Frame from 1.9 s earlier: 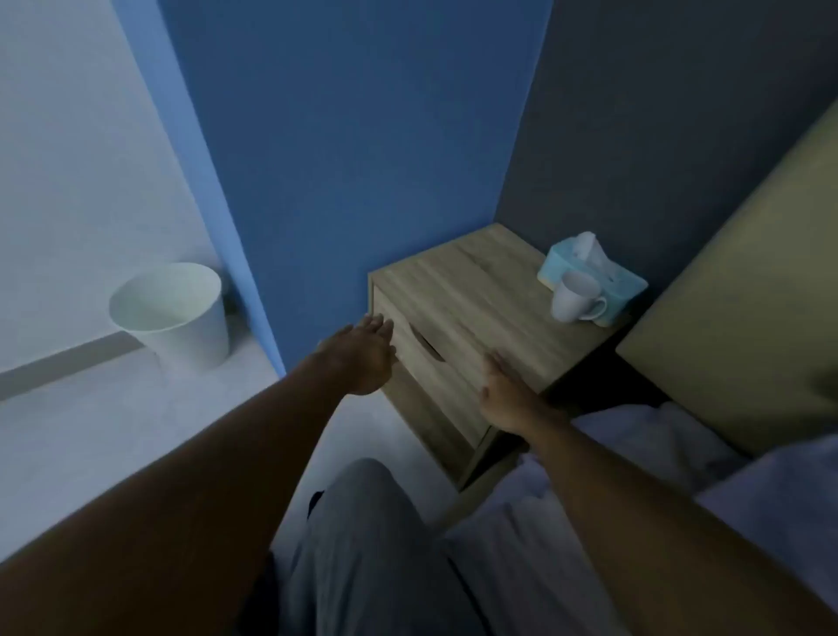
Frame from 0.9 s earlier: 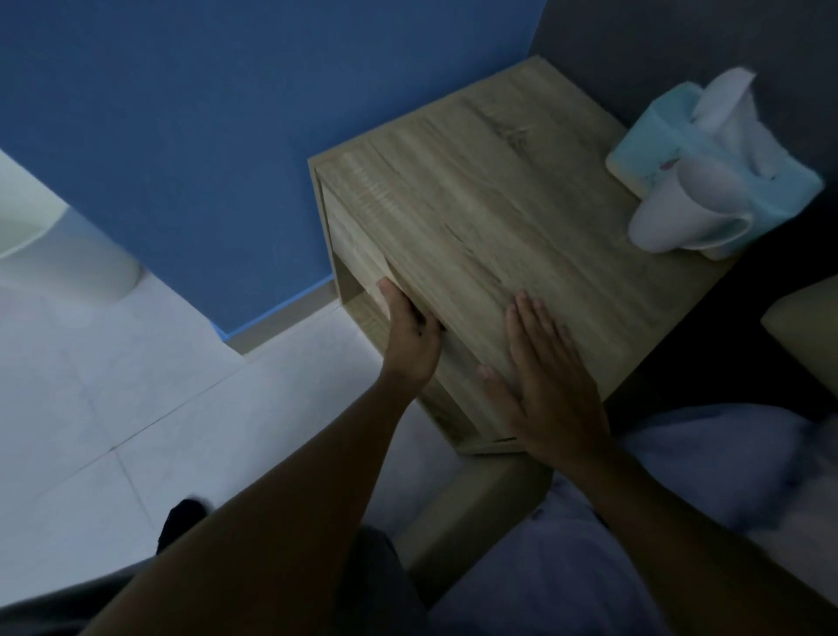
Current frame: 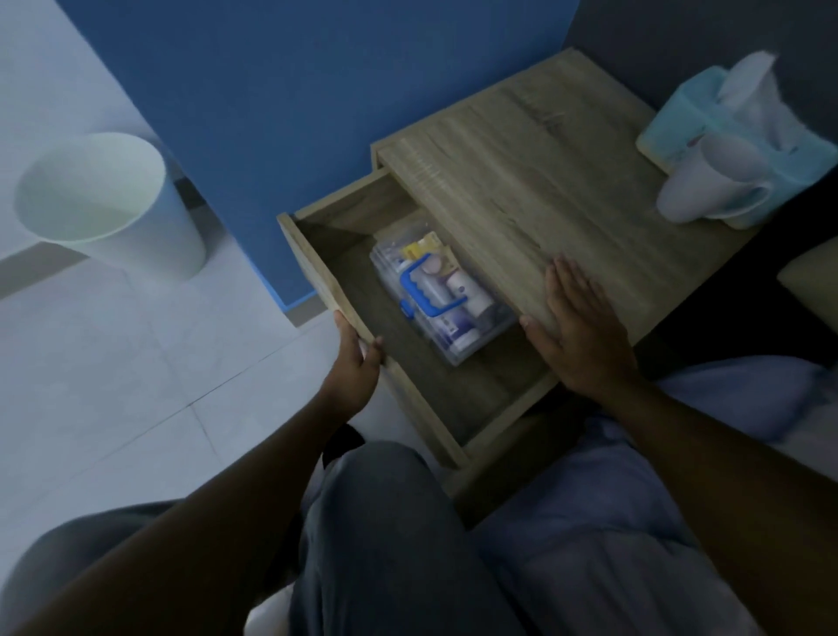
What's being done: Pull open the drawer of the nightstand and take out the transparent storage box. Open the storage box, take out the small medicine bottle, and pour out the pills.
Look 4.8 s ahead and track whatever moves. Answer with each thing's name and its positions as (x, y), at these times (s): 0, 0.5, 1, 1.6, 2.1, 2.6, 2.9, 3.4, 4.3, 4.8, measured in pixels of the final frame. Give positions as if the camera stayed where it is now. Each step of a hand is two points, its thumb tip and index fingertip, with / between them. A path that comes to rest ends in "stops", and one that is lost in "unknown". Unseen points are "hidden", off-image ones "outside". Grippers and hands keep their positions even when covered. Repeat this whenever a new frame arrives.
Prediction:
wooden nightstand drawer: (399, 338) (391, 340) (428, 343) stops
transparent storage box with blue handle: (440, 291) (440, 291) (440, 291) (412, 301) (393, 206) (460, 135) (464, 131) (455, 115) (463, 115) (465, 129)
left hand: (382, 330)/(344, 299) (362, 353)/(323, 313) (362, 293)/(347, 235) (382, 281)/(369, 255) (352, 164)/(322, 143) (424, 88)/(389, 81) (425, 78)/(381, 62) (426, 134)/(423, 152) (424, 193)/(433, 115) (411, 198)/(433, 117)
right hand: (528, 317)/(553, 269) (528, 317)/(552, 266) (446, 349)/(458, 312) (457, 332)/(492, 316) (461, 223)/(489, 213) (528, 140)/(547, 135) (531, 130)/(554, 136) (462, 193)/(530, 113) (621, 33)/(613, 21) (585, 162)/(569, 152)

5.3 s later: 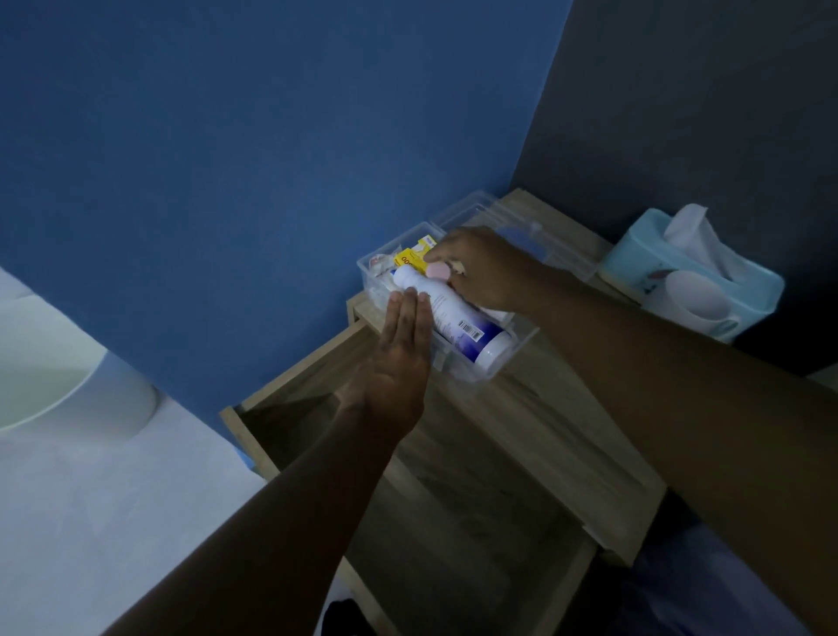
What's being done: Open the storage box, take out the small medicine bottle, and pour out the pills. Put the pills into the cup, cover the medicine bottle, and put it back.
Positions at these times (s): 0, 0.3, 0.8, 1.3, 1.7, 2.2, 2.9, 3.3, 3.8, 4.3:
small clear medicine bottle: hidden hidden (512, 280) (616, 308) (626, 354) (624, 383) (574, 385) (561, 397) (569, 400) (569, 401)
pink bottle cap: (437, 271) (437, 269) (501, 276) (621, 304) (671, 348) (661, 371) (654, 405) (611, 434) (617, 442) (612, 443)
left hand: (402, 365)/(418, 287) (407, 361)/(418, 286) (438, 349)/(426, 264) (602, 311)/(633, 318) (636, 337)/(674, 354) (624, 373)/(706, 400) (610, 402)/(575, 365) (577, 399)/(573, 385) (587, 407)/(570, 374) (559, 458)/(540, 401)
right hand: (438, 271)/(428, 255) (441, 272)/(427, 263) (508, 288)/(498, 267) (642, 313)/(617, 274) (729, 356)/(680, 296) (689, 401)/(653, 350) (647, 421)/(668, 411) (611, 448)/(625, 421) (614, 460)/(634, 425) (644, 444)/(687, 413)

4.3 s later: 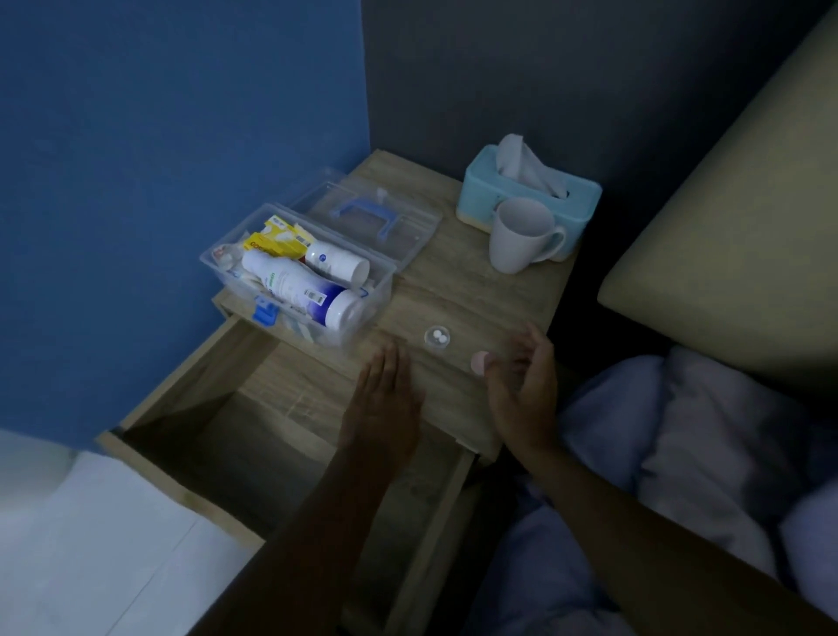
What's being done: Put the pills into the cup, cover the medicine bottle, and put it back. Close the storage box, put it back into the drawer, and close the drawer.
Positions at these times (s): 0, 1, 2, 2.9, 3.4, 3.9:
transparent storage box with blue handle: (301, 275) (301, 275) (301, 275) (303, 274) (303, 276) (281, 269)
white mug: (522, 235) (507, 231) (473, 289) (485, 288) stops
left hand: (425, 389)/(404, 345) (423, 392)/(403, 345) (416, 400)/(403, 344) (257, 345)/(244, 273) (255, 348)/(252, 275) (238, 361)/(215, 309)
right hand: (488, 357)/(523, 322) (492, 261)/(519, 185) (457, 331)/(479, 251) (386, 246)/(425, 240) (368, 174)/(424, 170) (305, 302)/(311, 267)

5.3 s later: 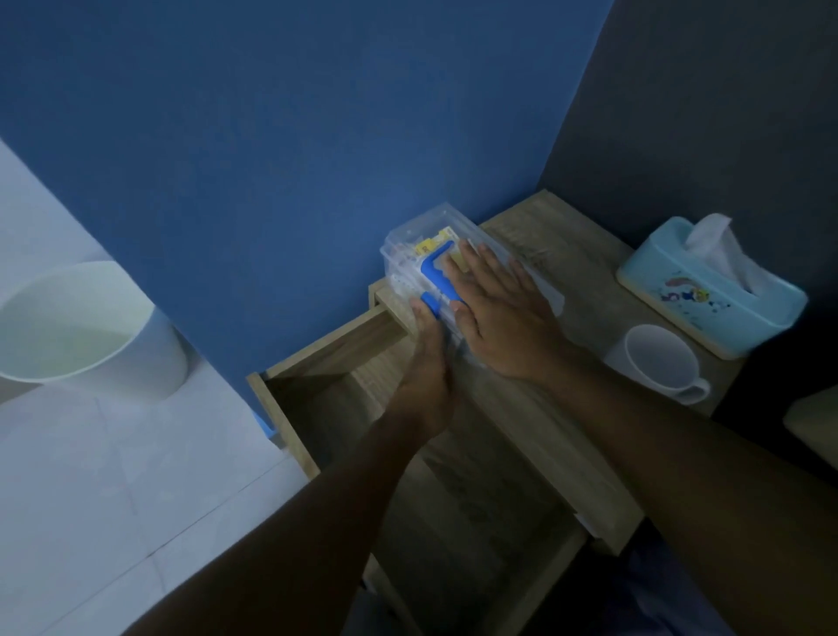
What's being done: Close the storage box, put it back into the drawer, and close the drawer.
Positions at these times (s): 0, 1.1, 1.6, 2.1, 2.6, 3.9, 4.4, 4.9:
wooden nightstand drawer: (426, 472) (426, 472) (426, 472) (426, 472) (426, 472) (422, 468) (448, 424) (454, 417)
transparent storage box with blue handle: (458, 279) (464, 309) (417, 413) (418, 455) (422, 456) (457, 428) hidden hidden
left hand: (454, 361)/(431, 300) (406, 269)/(385, 265) (354, 363)/(329, 347) (371, 412)/(346, 398) (371, 422)/(353, 398) (400, 432)/(367, 397) (454, 391)/(417, 364) (457, 388)/(435, 362)
right hand: (459, 300)/(452, 255) (526, 313)/(555, 305) (485, 439)/(527, 408) (471, 482)/(508, 456) (467, 489)/(498, 457) (531, 467)/(529, 415) (537, 462)/(530, 416) (538, 464)/(530, 415)

